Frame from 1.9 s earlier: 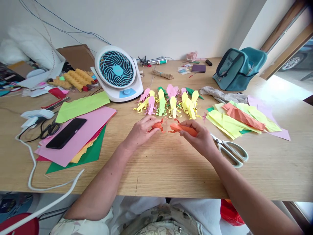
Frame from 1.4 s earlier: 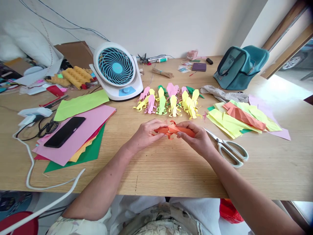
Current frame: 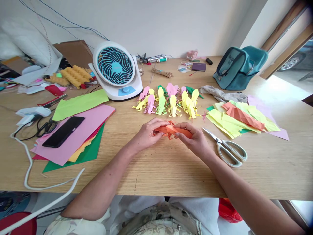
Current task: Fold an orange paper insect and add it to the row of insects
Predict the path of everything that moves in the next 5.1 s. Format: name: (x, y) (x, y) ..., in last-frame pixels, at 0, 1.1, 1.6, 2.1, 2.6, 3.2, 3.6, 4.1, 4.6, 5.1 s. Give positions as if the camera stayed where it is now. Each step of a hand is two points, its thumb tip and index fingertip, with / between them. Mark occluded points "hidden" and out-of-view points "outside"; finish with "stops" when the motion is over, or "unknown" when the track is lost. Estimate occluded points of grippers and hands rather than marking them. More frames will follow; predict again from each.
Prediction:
left hand: (161, 133)/(170, 124) (169, 137)/(174, 127) (169, 137)/(172, 127) (171, 138)/(172, 126) (172, 138)/(173, 127) (168, 132)/(172, 125) (168, 135)/(172, 126) (169, 135)/(174, 130) stops

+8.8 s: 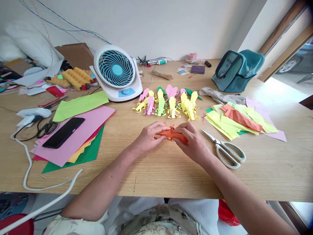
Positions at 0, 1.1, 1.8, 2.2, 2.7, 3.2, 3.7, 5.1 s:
orange paper insect: (172, 134) (171, 136) (172, 137) (172, 138) (172, 139) (172, 146) (171, 143) (167, 140)
left hand: (165, 135)/(173, 129) (167, 139)/(172, 132) (167, 140)/(173, 132) (168, 141)/(174, 134) (168, 140)/(175, 136) (163, 140)/(175, 131) (155, 134)/(167, 123) (161, 136)/(166, 132)

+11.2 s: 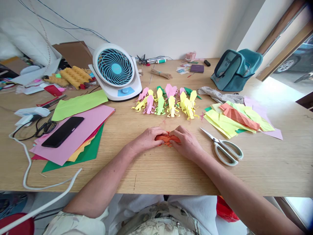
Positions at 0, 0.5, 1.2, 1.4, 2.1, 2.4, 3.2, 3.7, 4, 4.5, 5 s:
orange paper insect: (167, 139) (167, 139) (167, 139) (168, 139) (168, 132) (167, 133) (166, 134) (167, 135) (166, 135) (165, 133) (138, 123)
left hand: (162, 141)/(169, 137) (163, 141)/(170, 137) (163, 141)/(171, 136) (163, 141)/(170, 137) (164, 139)/(168, 130) (156, 129)/(159, 127) (159, 131)/(158, 134) (164, 138)/(159, 136) (162, 139)/(160, 136) (158, 136)/(159, 134) (135, 126)/(131, 126)
right hand: (172, 140)/(169, 137) (171, 140)/(169, 137) (172, 140)/(169, 139) (174, 139)/(170, 138) (181, 130)/(178, 126) (184, 129)/(181, 127) (180, 132)/(175, 129) (177, 135)/(173, 133) stops

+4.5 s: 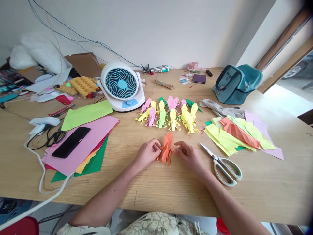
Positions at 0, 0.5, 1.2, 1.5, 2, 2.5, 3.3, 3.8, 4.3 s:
orange paper insect: (167, 148) (141, 138) (131, 120) stops
white-handled scissors: (222, 166) (222, 166) (222, 166) (222, 166) (222, 166) (218, 160) (267, 155) (270, 161) (270, 161)
creased yellow paper sheet: hidden hidden hidden hidden hidden hidden hidden (215, 136) (193, 153)
left hand: (160, 151)/(160, 149) (138, 140)/(134, 140) (128, 121)/(127, 121) (123, 125)/(125, 122) (170, 152)/(173, 154) (173, 154)/(174, 157) (174, 155)/(175, 156) (174, 155)/(175, 157) (183, 155)/(186, 157)
right hand: (178, 150)/(175, 147) (177, 150)/(175, 148) (176, 151)/(174, 150) (176, 152)/(175, 150) (176, 150)/(172, 149) (223, 166)/(222, 162) (266, 161)/(268, 156) (227, 150)/(220, 149) (208, 169)/(202, 162)

